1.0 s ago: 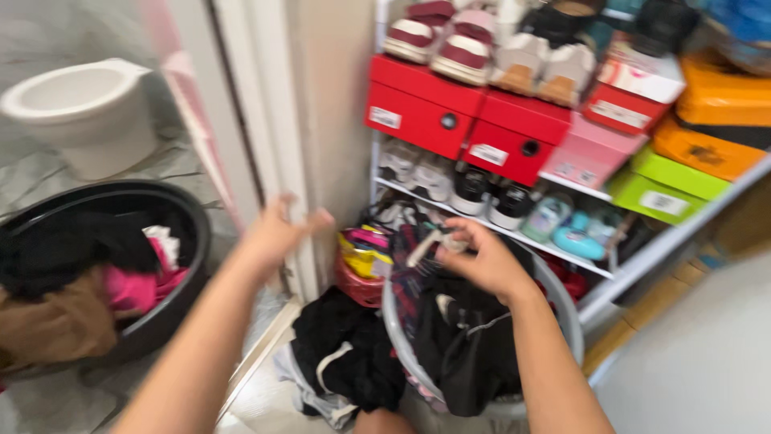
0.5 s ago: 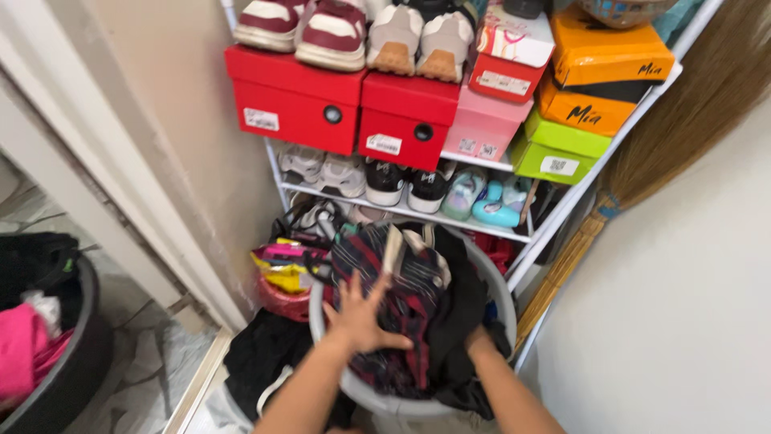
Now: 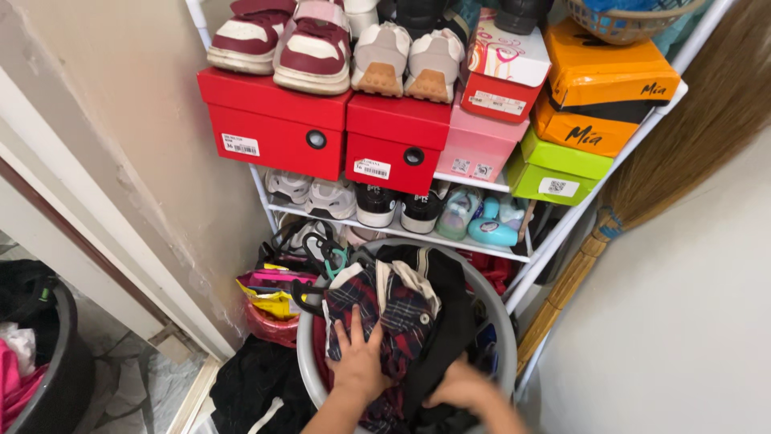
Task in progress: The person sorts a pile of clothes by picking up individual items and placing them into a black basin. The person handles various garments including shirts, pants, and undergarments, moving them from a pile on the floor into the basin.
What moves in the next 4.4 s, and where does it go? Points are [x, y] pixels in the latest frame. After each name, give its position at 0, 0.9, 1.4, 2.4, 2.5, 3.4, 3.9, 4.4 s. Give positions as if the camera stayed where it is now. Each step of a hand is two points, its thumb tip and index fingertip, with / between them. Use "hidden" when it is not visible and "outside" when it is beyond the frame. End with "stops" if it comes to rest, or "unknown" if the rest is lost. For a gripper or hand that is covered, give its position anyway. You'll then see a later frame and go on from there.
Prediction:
red and navy plaid garment: [383, 323] [408, 347] [408, 347] [408, 347] [408, 347] hidden hidden hidden
bundle of black and grey clothes: [259, 392] [276, 409] [273, 408] [373, 263] [431, 261] [398, 315] [401, 315] [404, 321]
black garment with a wide band: [448, 325] [473, 326] [473, 326] hidden hidden hidden hidden hidden
left hand: [399, 387]/[381, 318] [252, 406]/[228, 406] [281, 430]/outside [295, 394]/[289, 324] [350, 357]/[334, 298] [406, 350]/[362, 279] [397, 367]/[362, 308] [368, 407]/[341, 346]
right hand: [425, 395]/[432, 346] outside/[279, 387] outside/[296, 426] [421, 326]/[404, 295] [464, 312]/[448, 284] [396, 294]/[419, 261] [403, 287]/[425, 259] [390, 403]/[409, 312]

